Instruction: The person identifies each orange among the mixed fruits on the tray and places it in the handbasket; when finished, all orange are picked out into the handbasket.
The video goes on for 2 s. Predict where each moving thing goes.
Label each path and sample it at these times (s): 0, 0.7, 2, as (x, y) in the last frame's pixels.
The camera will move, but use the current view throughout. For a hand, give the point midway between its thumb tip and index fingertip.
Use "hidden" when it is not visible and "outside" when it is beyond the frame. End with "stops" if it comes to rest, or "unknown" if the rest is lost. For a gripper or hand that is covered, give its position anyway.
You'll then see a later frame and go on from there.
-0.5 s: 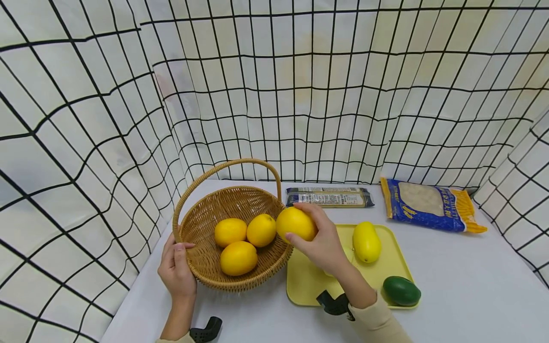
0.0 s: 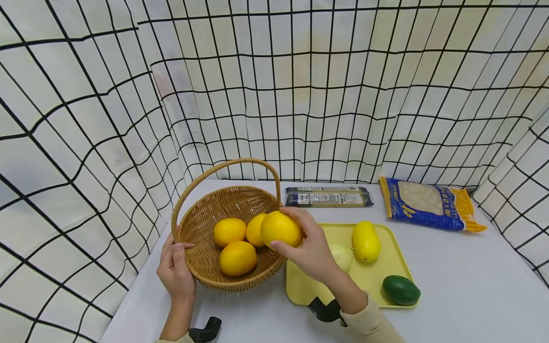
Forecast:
orange: (280, 231) (260, 243) (252, 260)
right hand: (266, 226) (244, 242) (253, 239)

